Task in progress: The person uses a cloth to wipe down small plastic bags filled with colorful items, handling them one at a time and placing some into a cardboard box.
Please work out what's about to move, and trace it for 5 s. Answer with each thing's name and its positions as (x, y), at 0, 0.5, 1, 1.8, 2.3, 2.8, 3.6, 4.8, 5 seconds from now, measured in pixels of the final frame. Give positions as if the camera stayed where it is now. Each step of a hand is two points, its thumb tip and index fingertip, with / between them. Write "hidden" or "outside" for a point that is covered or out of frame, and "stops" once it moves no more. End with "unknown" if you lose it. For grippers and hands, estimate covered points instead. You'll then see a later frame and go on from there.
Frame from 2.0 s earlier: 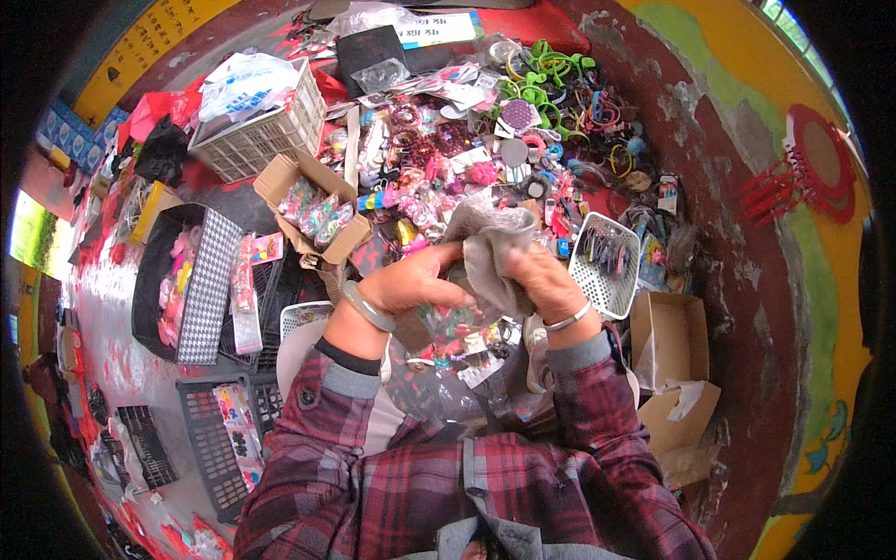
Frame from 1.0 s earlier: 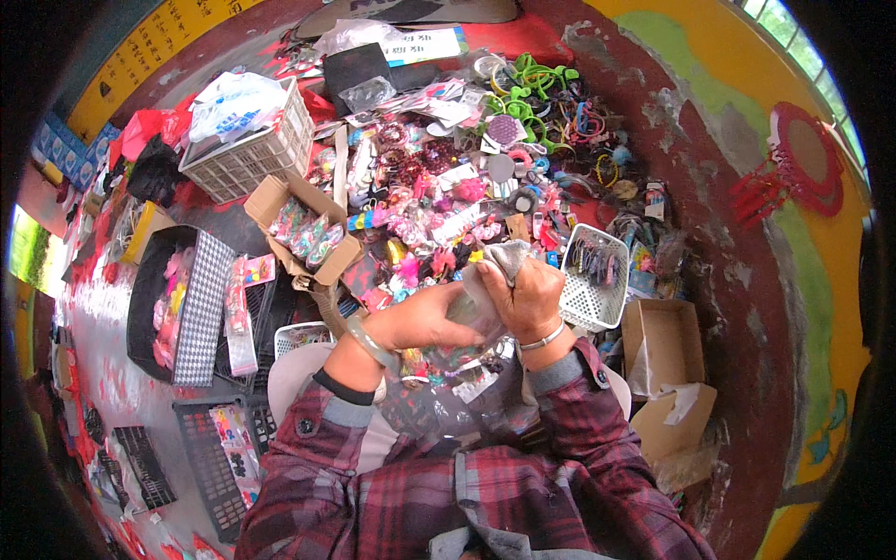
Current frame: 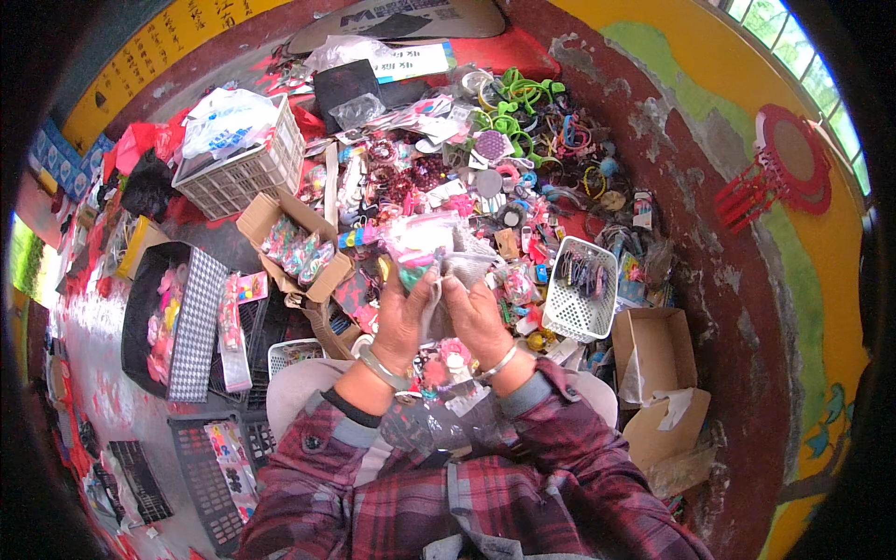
grey cloth: (462, 277) (464, 293) (506, 269) (474, 276) (508, 264) (483, 271) (514, 242) (505, 262) (514, 266)
clear zip bag of colorful hair clips: (421, 252) (400, 245) (448, 255) (413, 255) (448, 264) (422, 265) (395, 245) (459, 312) (464, 309)
left hand: (427, 273)/(427, 251) (394, 257)/(397, 237) (472, 290)/(463, 259) (433, 268)/(436, 247) (480, 295)/(479, 271) (428, 270)/(438, 256) (382, 251)/(390, 225) (474, 323)/(476, 274) (475, 321)/(482, 282)
right hand: (447, 276)/(439, 266) (453, 276)/(429, 268) (505, 249)/(479, 244) (479, 251)/(458, 245) (506, 250)/(482, 246) (472, 262)/(457, 264) (577, 226)/(515, 209) (485, 256)/(495, 255) (500, 252)/(502, 252)

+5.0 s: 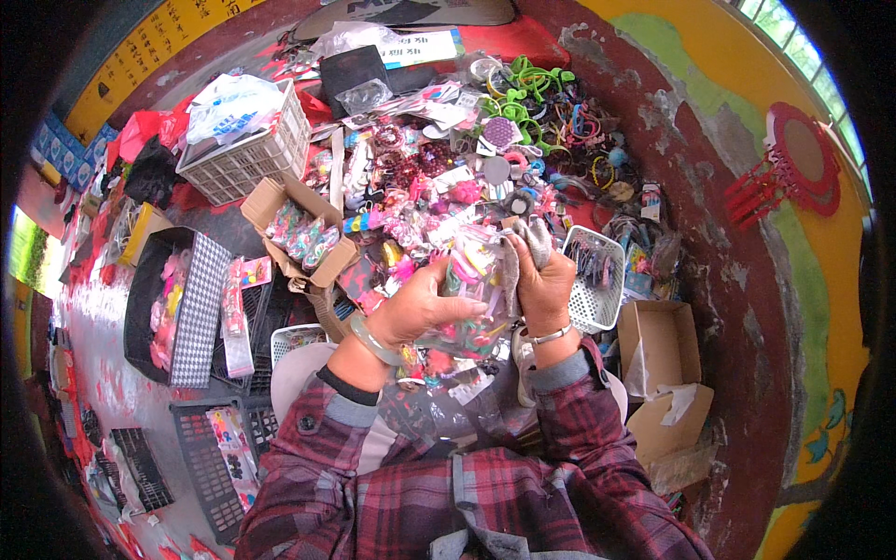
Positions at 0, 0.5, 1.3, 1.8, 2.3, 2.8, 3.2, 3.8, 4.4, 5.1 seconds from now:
grey cloth: (524, 252) (531, 254) (484, 272) (532, 260) (486, 238) (413, 276) (429, 271) (502, 280) (476, 247) (478, 247)
clear zip bag of colorful hair clips: (472, 294) (469, 294) (450, 332) (465, 323) (457, 290) (402, 252) (419, 242) (452, 268) (451, 253) (466, 287)
left hand: (483, 307)/(491, 267) (474, 310)/(484, 269) (464, 346)/(471, 300) (466, 341)/(474, 310) (452, 263)/(464, 244) (384, 233)/(410, 223) (405, 248)/(431, 234) (439, 255)/(452, 239) (440, 242)/(446, 217) (468, 272)/(485, 258)
right hand: (510, 237)/(511, 237) (544, 227)/(530, 224) (457, 280)/(466, 275) (548, 231)/(536, 253) (495, 253)/(481, 227) (419, 332)/(401, 292) (418, 315)/(412, 273) (500, 231)/(467, 231) (479, 243)/(459, 240) (485, 242)/(469, 242)

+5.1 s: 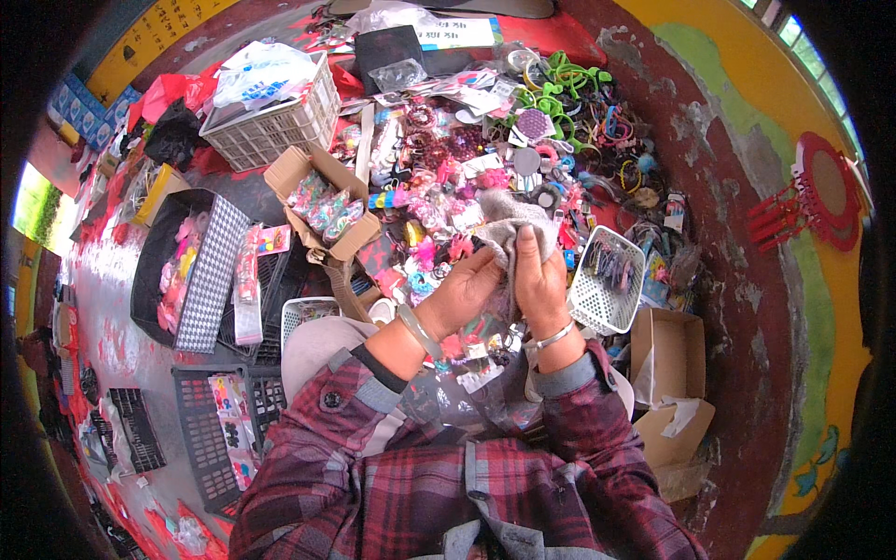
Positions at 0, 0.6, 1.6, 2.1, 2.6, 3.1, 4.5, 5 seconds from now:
grey cloth: (514, 234) (558, 250) (528, 247) (549, 220) (431, 272) (478, 240) (545, 248) (514, 260)
clear zip bag of colorful hair clips: (496, 273) (478, 279) (473, 294) (450, 243) (441, 228) (461, 274) (424, 226) (453, 227)
left hand: (500, 258)/(517, 247) (456, 234)/(489, 237) (459, 242)/(491, 248) (419, 193)/(464, 192) (414, 207)/(452, 206) (468, 240)/(488, 228) (391, 191)/(419, 184) (412, 205)/(451, 191)
right hand: (522, 230)/(504, 228) (588, 215)/(554, 212) (538, 237)/(508, 224) (595, 221)/(554, 197) (425, 332)/(413, 276) (467, 263)/(462, 228) (602, 215)/(572, 205) (487, 252)/(499, 236)

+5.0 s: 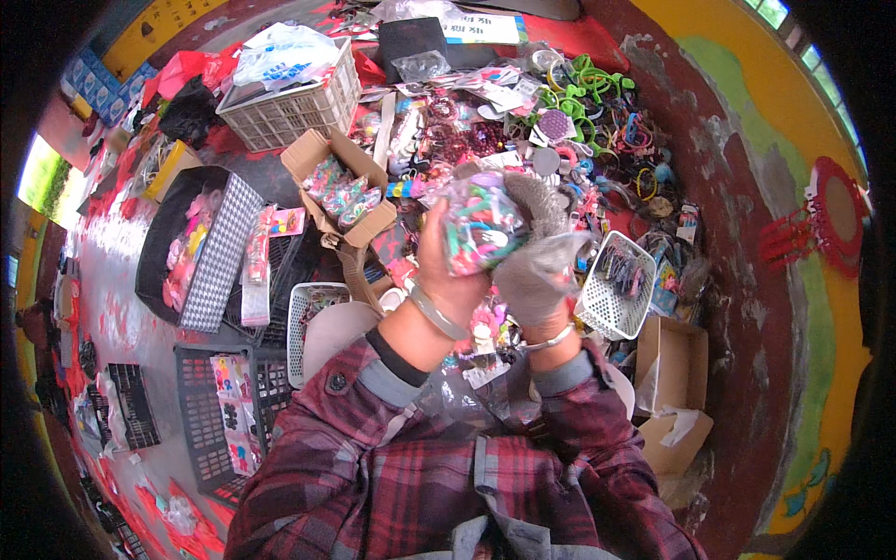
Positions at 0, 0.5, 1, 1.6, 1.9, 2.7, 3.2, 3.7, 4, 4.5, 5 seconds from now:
grey cloth: (539, 259) (573, 236) (559, 245) (586, 276) (545, 272) (575, 263) (614, 266) (559, 236) (559, 244) (595, 258) (614, 284)
clear zip bag of colorful hair clips: (479, 221) (521, 228) (511, 215) (550, 267) (525, 232) (542, 268) (523, 281) (458, 220) (458, 228) (483, 261) (492, 261)
left hand: (439, 197)/(479, 185) (488, 196)/(522, 190) (513, 223)/(527, 205) (565, 299)/(576, 262) (535, 240)/(546, 230) (552, 284)/(561, 254) (523, 263)/(547, 233) (431, 177)/(477, 170) (432, 182)/(476, 184) (461, 211)/(497, 207) (476, 223)/(505, 221)
right hand: (513, 249)/(525, 233) (573, 222)/(579, 209) (541, 261)/(554, 213) (651, 232)/(602, 198) (596, 225)/(561, 208) (609, 225)/(596, 208) (695, 258)/(622, 190) (605, 239)/(588, 224) (604, 244)/(587, 227) (630, 279)/(599, 240) (594, 265)/(605, 236)

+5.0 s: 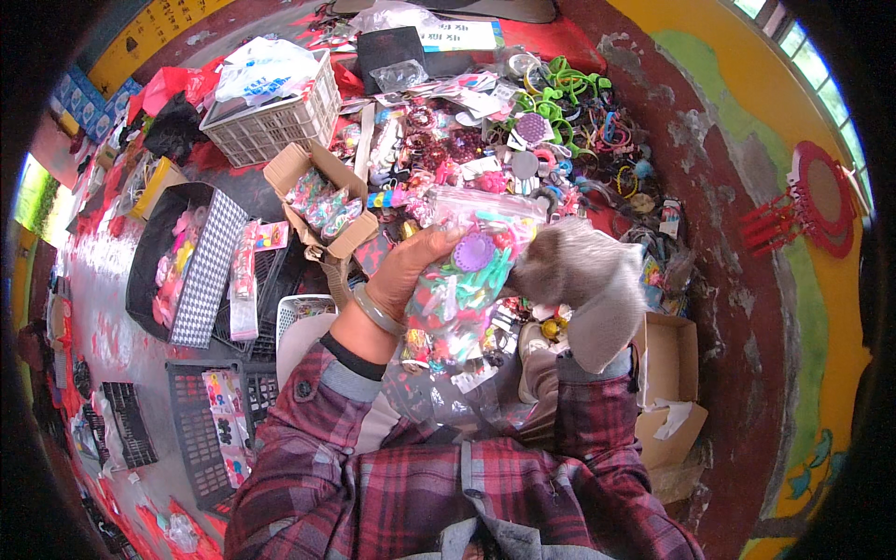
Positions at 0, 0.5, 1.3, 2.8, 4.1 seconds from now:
grey cloth: (588, 280) (560, 267) (516, 286) (593, 240) (542, 263)
clear zip bag of colorful hair clips: (466, 263) (479, 234) (509, 247) (550, 247) (501, 250)
left hand: (447, 227)/(479, 224) (470, 213)/(485, 202) (516, 258)/(523, 238) (505, 286)/(528, 230) (521, 287)/(516, 234)
right hand: (567, 262)/(576, 233) (555, 269)/(552, 223) (529, 254)/(531, 235) (593, 221)/(582, 212) (525, 245)/(533, 229)

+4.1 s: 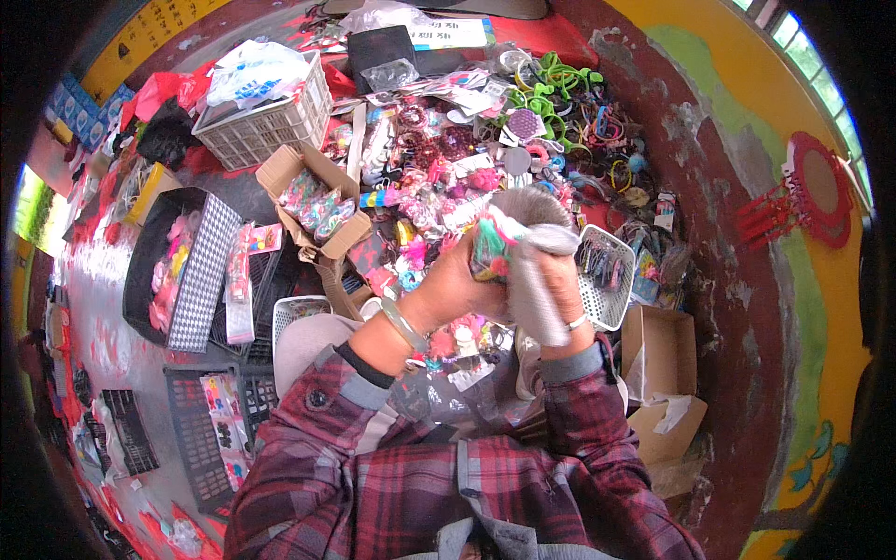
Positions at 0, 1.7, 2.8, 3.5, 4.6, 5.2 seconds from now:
grey cloth: (535, 259) (531, 242) (512, 263) (518, 268) (532, 262) (521, 256)
clear zip bag of colorful hair clips: (493, 246) (492, 237) (483, 246) (492, 249) (496, 250) (486, 227)
left hand: (514, 284)/(508, 231) (500, 268)/(504, 237) (482, 241)/(492, 223) (503, 268)/(508, 238) (486, 248)/(497, 227) (485, 244)/(491, 226)
right hand: (518, 242)/(525, 225) (548, 218)/(523, 212) (526, 230)/(504, 242) (536, 228)/(515, 231) (537, 227)/(508, 218) (517, 229)/(504, 218)

